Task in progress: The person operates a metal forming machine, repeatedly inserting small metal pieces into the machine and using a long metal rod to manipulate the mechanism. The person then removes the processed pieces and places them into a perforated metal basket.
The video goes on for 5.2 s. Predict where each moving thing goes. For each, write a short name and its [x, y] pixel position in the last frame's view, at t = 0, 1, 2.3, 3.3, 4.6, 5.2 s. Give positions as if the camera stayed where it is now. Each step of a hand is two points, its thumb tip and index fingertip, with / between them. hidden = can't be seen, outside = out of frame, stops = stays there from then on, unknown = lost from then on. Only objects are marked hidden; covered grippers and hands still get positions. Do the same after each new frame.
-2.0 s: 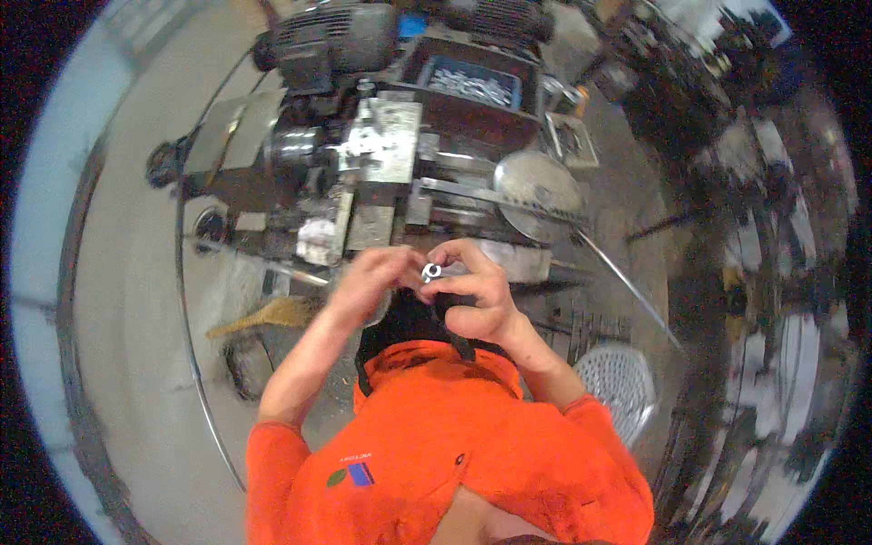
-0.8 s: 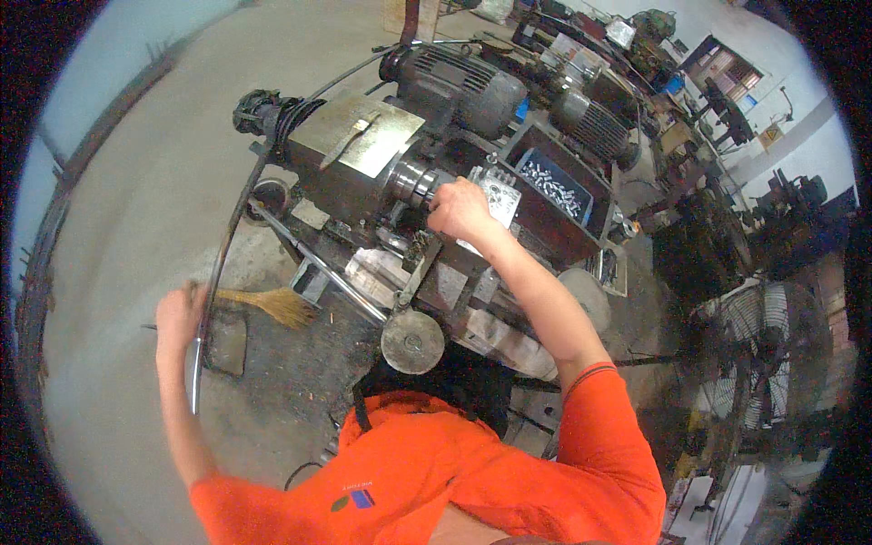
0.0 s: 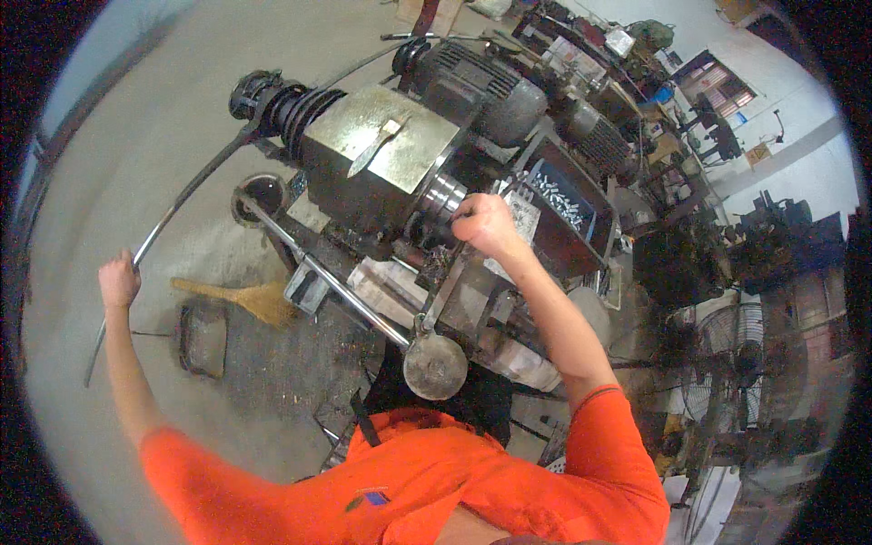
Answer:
long metal clamping lever: [157, 232] [175, 240] [175, 240] [175, 240] [163, 230] [205, 239]
metal feed lever with large disc: hidden [610, 411] [555, 430] [608, 417] stops
metal lever with small disc: [327, 272] [327, 272] [309, 270] [324, 273] stops
steel tool block carriage: [519, 218] [519, 218] [508, 233] stops
left hand: [130, 271]/[126, 267] [276, 276]/[266, 266] [273, 228]/[273, 238] [301, 287]/[289, 281] [149, 275]/[136, 279] [203, 306]/[190, 301]
right hand: [457, 227]/[453, 218] [600, 411]/[610, 397] [547, 460]/[550, 452] [529, 428]/[535, 417] [442, 225]/[445, 213] [468, 222]/[473, 215]

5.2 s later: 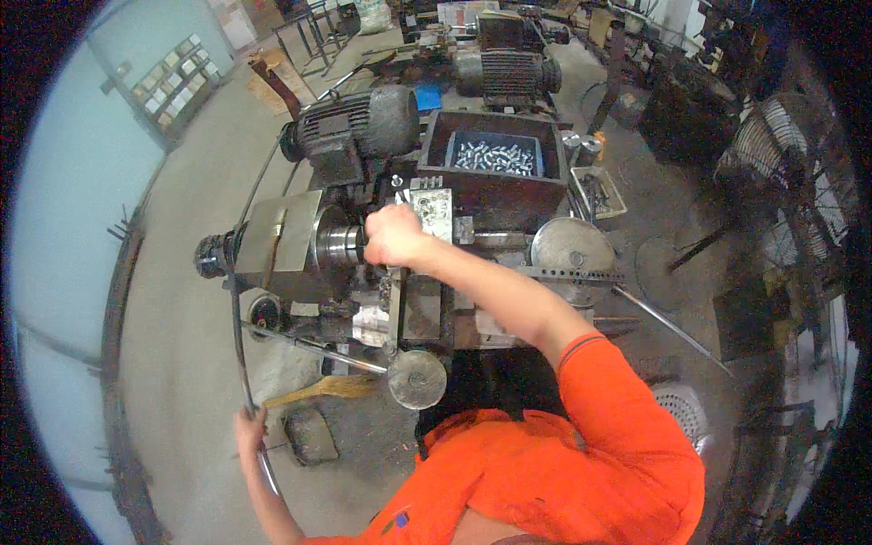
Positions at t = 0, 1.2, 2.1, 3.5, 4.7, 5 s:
small metal piece: hidden hidden [514, 335] hidden [375, 244] [375, 244]
long metal clamping lever: [241, 368] [223, 332] [223, 332] [262, 409] [220, 383] [220, 383]
left hand: [264, 412]/[255, 413] [253, 381]/[254, 383] [376, 331]/[380, 325] [270, 436]/[254, 432] [248, 379]/[235, 374] [329, 369]/[323, 364]
right hand: [382, 248]/[388, 238] [654, 437]/[657, 439] [537, 380]/[515, 352] [386, 256]/[389, 247] [437, 265]/[418, 250] [591, 302]/[586, 282]

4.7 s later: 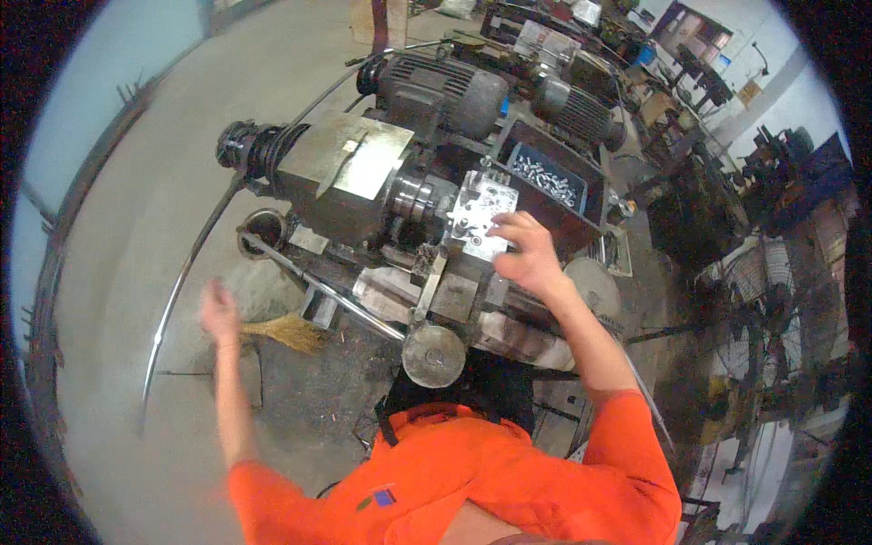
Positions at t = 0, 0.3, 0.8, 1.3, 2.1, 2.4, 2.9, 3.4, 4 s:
metal feed lever with large disc: [650, 402] [650, 402] [631, 396] [568, 408] [638, 389] [647, 386] stops
steel tool block carriage: [484, 215] [484, 215] [470, 218] [462, 213] [486, 219] stops
left hand: [223, 290]/[210, 279] [307, 311]/[302, 304] [269, 261]/[269, 269] [285, 252]/[287, 257] [295, 252]/[298, 263] [286, 282]/[284, 284] [319, 314]/[308, 307] [277, 295]/[269, 284] [183, 300]/[167, 307]
right hand: [503, 256]/[493, 234] [600, 342]/[601, 324] [630, 419]/[637, 417] [544, 452]/[541, 442] [636, 406]/[652, 395] [603, 395]/[628, 377] [569, 400]/[572, 388] [505, 258]/[499, 238] [426, 228]/[427, 218]

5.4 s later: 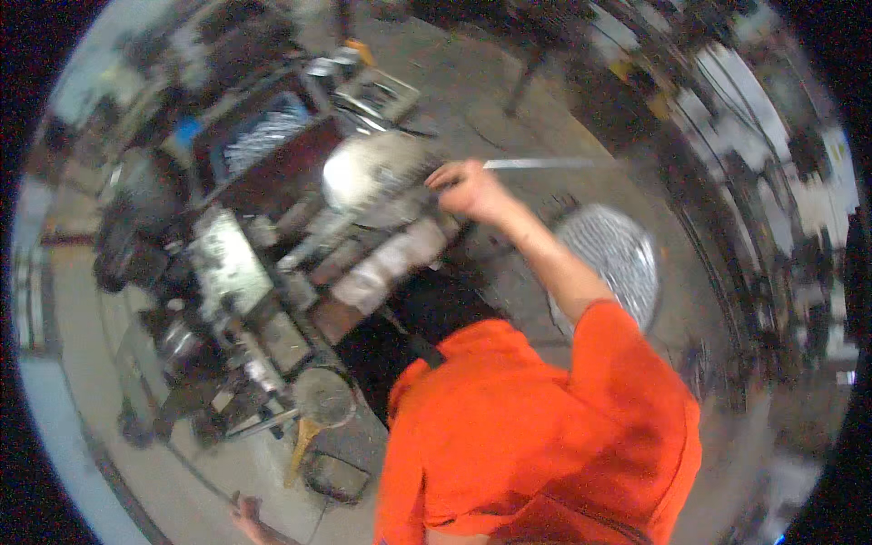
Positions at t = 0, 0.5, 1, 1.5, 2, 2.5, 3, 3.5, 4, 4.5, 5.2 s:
small metal piece: hidden hidden hidden [295, 356] [272, 370] [208, 304] stops
long metal clamping lever: [204, 481] [204, 481] [222, 493] [244, 521] [244, 521] [246, 509] [216, 507] stops
metal feed lever with large disc: [525, 163] [525, 163] [525, 163] [525, 163] [525, 163] [525, 163] [525, 163] [525, 163] [545, 159] [501, 251] [526, 209]
left hand: [238, 489]/[237, 484] [241, 473]/[235, 471] [237, 487]/[218, 484] [283, 356]/[317, 357] [278, 376]/[291, 379] [273, 513]/[270, 520] [246, 535]/[242, 536] [246, 463]/[241, 467] [266, 424]/[257, 424] [219, 425]/[223, 423] [220, 423]/[230, 423]
right hand: [454, 199]/[444, 183] [590, 290]/[596, 286] [549, 279]/[542, 269] [344, 375]/[306, 366] [312, 376]/[289, 371] [223, 303]/[218, 300] [227, 305]/[221, 298] [287, 287]/[256, 282] [552, 176]/[548, 152] [528, 292]/[520, 286] [555, 229]/[554, 215]

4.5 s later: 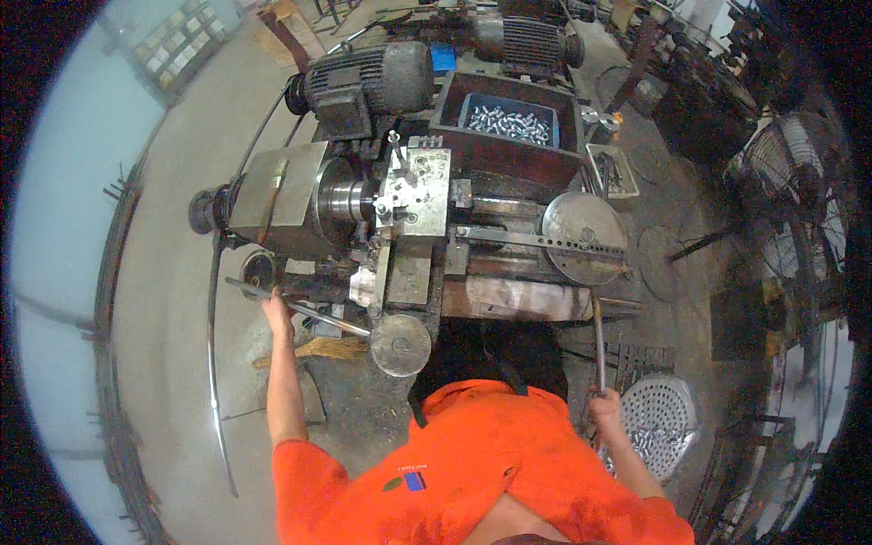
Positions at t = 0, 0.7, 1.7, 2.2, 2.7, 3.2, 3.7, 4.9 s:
long metal clamping lever: [211, 341] [211, 341] [211, 341] [214, 324] [206, 339] [234, 333] [234, 323] [235, 315]
metal feed lever with large disc: [599, 357] [638, 342] [679, 328] stops
left hand: [276, 285]/[279, 287] [278, 285]/[285, 293] [332, 328]/[321, 323] [230, 326]/[222, 317] [212, 356]/[205, 365] [251, 370]/[244, 374] [248, 347]/[247, 344] [246, 332]/[234, 319]
right hand: [590, 402]/[588, 393] [644, 373]/[651, 362] [606, 337]/[610, 320] [400, 219]/[391, 202] [370, 225]/[372, 210] [370, 214]/[375, 206] [510, 182]/[504, 157] [605, 398]/[606, 386]

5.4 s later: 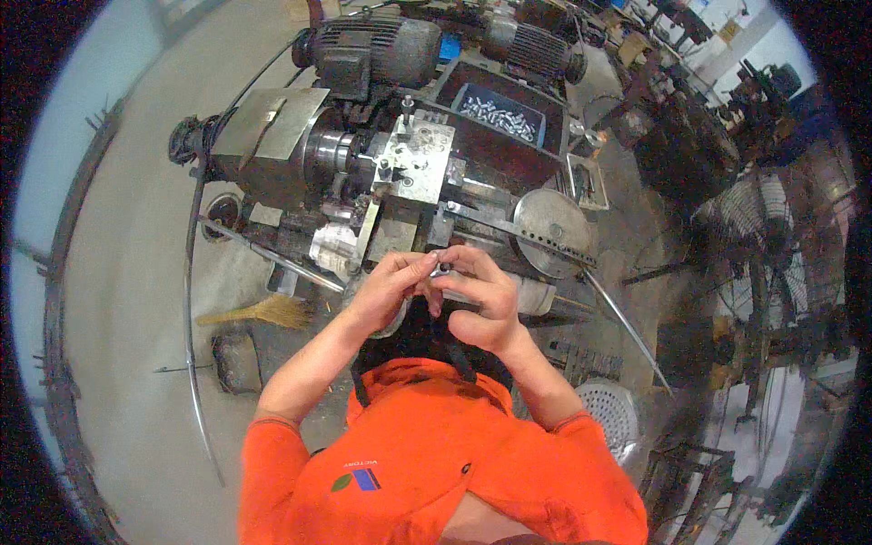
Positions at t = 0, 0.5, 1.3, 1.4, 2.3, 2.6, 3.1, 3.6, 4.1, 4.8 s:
small metal piece: [440, 268] [418, 253] [364, 161] stops
long metal clamping lever: [187, 320] [187, 320] [187, 314] [190, 315] [161, 282] stops
metal feed lever with large disc: [631, 328] [631, 328] [631, 328] [631, 328] [631, 328] [631, 328] [611, 338] [545, 347] [581, 353] [628, 341]
steel tool block carriage: [416, 161] [416, 161] [416, 161] [416, 161] [416, 161] [416, 161] [413, 167] [397, 165] [393, 166] [419, 170]
left hand: [428, 253]/[442, 281] [416, 252]/[405, 266] [199, 344]/[187, 334] [205, 339]/[193, 337] [221, 271]/[215, 270] [275, 288]/[268, 277] [229, 237]/[235, 246] [242, 237]/[243, 237] [244, 235]/[247, 242] [282, 277]/[268, 277]
right hand: [456, 310]/[438, 285] [426, 293]/[412, 268] [373, 172]/[366, 165] [370, 173]/[364, 165] [449, 210]/[436, 186] [573, 292]/[572, 271] [609, 365]/[619, 362] [528, 392]/[524, 387] [580, 383]/[584, 376] [572, 357]/[589, 340]

